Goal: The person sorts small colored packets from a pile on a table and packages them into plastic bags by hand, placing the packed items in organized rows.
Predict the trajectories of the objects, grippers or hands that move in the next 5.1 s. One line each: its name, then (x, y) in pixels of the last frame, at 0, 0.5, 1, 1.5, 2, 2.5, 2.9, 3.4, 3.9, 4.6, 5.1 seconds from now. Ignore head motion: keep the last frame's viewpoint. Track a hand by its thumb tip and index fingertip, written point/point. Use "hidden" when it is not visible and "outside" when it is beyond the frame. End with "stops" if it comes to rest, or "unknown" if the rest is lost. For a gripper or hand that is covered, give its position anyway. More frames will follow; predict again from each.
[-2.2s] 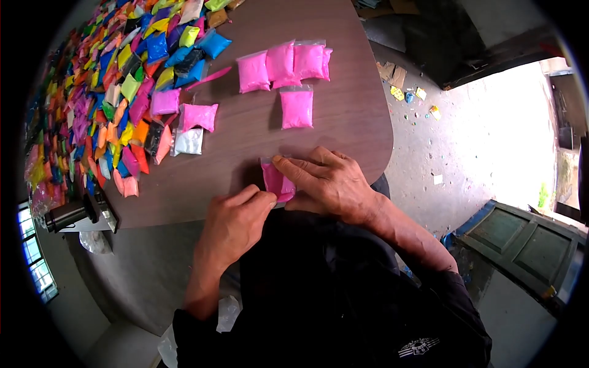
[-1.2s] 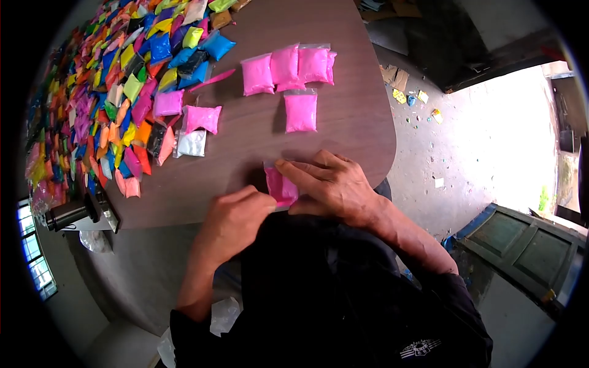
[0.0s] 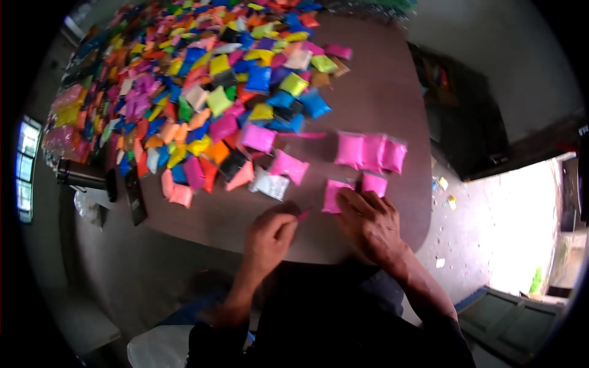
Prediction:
pink packet: (338, 197) (344, 187) stops
pink plastic sculpting tool: (302, 216) (297, 216) (289, 228) stops
pink packet: hidden hidden hidden hidden hidden hidden (135, 94) (144, 92) (205, 164) (331, 255) (409, 216)
left hand: (293, 221)/(291, 218) (289, 223)/(287, 224) (264, 222)/(257, 217) (141, 139)/(138, 141) (135, 112)/(128, 112) (124, 102)/(122, 103) (138, 95)/(134, 92) (139, 99)/(142, 95) (191, 158)/(204, 150) (327, 240)/(324, 239) (349, 205)/(352, 190)
right hand: (347, 216)/(342, 201) (343, 206)/(343, 189) (319, 243)/(314, 241) (301, 239)/(296, 235) (296, 233)/(291, 229) (292, 226)/(287, 222) (292, 220)/(287, 216) (303, 236)/(298, 233) (310, 241)/(309, 235) (334, 261)/(332, 243) (414, 219)/(412, 212)

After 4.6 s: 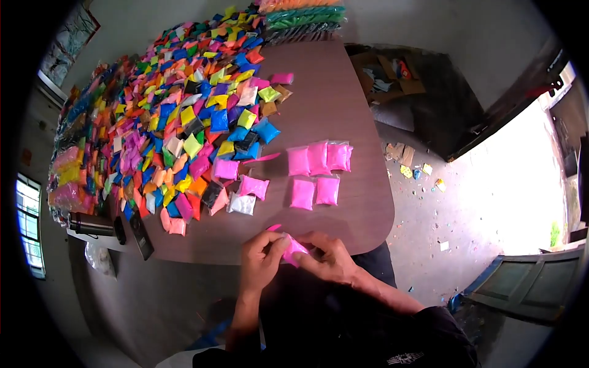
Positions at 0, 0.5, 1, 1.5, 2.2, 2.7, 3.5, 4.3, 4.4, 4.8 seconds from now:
pink packet: (294, 250) (360, 205) (335, 212) (338, 222) (341, 216) (338, 223) (330, 227) (336, 218) stops
left hand: (286, 237)/(285, 238) (307, 207)/(305, 193) (329, 223)/(323, 217) (331, 227)/(321, 234) (336, 225)/(324, 232) (332, 223)/(326, 227) (322, 217)/(317, 224) (335, 225)/(326, 228) (335, 223)/(326, 224) (331, 226)/(323, 231)
right hand: (297, 255)/(295, 240) (364, 206)/(363, 201) (339, 217)/(340, 213) (341, 215)/(338, 220) (346, 212)/(351, 223) (342, 218)/(340, 215) (335, 220)/(337, 225) (345, 212)/(341, 213) (347, 212)/(343, 213) (342, 214)/(339, 213)

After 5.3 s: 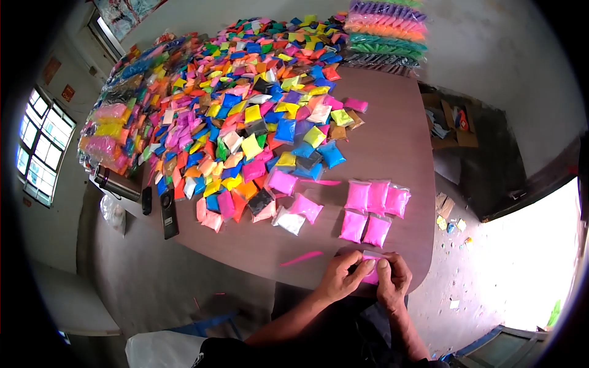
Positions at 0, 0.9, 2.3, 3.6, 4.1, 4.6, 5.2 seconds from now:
pink packet: (372, 268) (375, 264) (379, 259) (376, 263) (376, 260) stops
left hand: (371, 261)/(362, 265) (375, 261)/(374, 259) (374, 265)/(374, 263) (375, 260)/(373, 263) (373, 262)/(367, 265) (373, 266)/(372, 259) (367, 258)/(362, 260)

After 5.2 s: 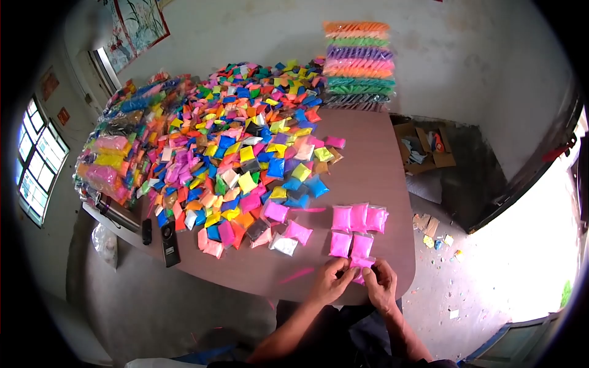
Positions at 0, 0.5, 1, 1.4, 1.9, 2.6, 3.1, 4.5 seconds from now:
pink packet: (362, 268) (358, 275) (356, 277) (355, 269) (361, 263) (360, 265) (363, 268) (383, 271)
left hand: (355, 268)/(351, 271) (355, 268)/(352, 271) (351, 265)/(352, 268) (346, 269)/(347, 267) (356, 272)/(354, 267) (355, 272)/(354, 270) (360, 276)/(360, 268) (310, 274)/(307, 266)
right hand: (364, 269)/(365, 265) (363, 270)/(362, 268) (365, 270)/(364, 268) (366, 269)/(364, 264) (373, 268)/(371, 264) (368, 269)/(368, 262) (370, 268)/(370, 262) (389, 269)/(393, 261)

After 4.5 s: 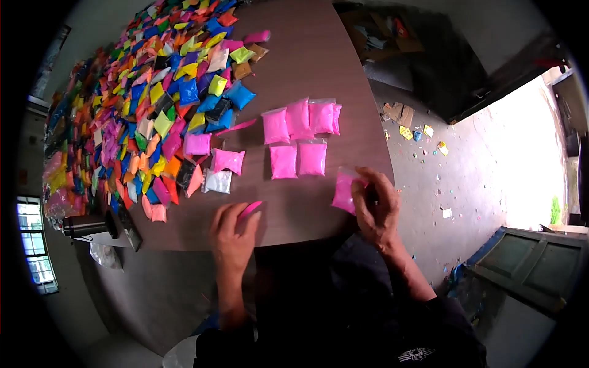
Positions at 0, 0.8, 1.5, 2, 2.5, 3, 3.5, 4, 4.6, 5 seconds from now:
pink plastic sculpting tool: (247, 211) (343, 202) (340, 210) (349, 196) (355, 193) (355, 193) (342, 196) (334, 200) (359, 206) (350, 192)
pink packet: (347, 191) (360, 198) (354, 203) (357, 207) stops
left hand: (254, 213)/(245, 204) (343, 205)/(339, 208) (337, 210)/(333, 211) (349, 197)/(347, 197) (358, 193)/(353, 193) (357, 195)/(354, 193) (341, 196)/(336, 196) (332, 203)/(327, 205) (359, 209)/(352, 210) (352, 195)/(347, 197)
right hand: (355, 187)/(358, 175) (375, 186)/(374, 186) (352, 225)/(354, 211) (364, 232)/(356, 221) (363, 237)/(357, 224) (364, 238)/(359, 224) (364, 237)/(358, 224) (361, 235)/(356, 226) (363, 236)/(357, 224) (364, 231)/(362, 226)

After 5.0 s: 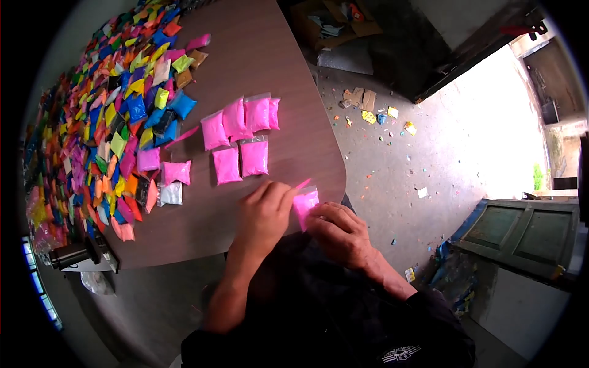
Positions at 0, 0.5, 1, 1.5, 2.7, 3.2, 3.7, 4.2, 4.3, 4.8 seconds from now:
pink plastic sculpting tool: (296, 188) (325, 204) (311, 183) (317, 176) (239, 205) (245, 202) (231, 211) (227, 217) stops
pink packet: (306, 207) (321, 197) (322, 197) (323, 197) (285, 157) (279, 149) stops
left hand: (296, 191)/(290, 195) (317, 208)/(312, 209) (309, 185)/(301, 191) (315, 178)/(308, 181) (226, 213)/(221, 215) (226, 211)/(222, 214) (204, 215)/(200, 215) (116, 140)/(109, 136) (117, 128)/(110, 122) (109, 118)/(101, 108)
right hand: (317, 227)/(313, 222) (332, 217)/(339, 198) (326, 213)/(336, 198) (327, 212)/(338, 200) (292, 177)/(286, 162) (290, 163)/(282, 151) (303, 158)/(294, 144) (293, 157)/(294, 144) (291, 156)/(294, 144) (297, 157)/(296, 145)

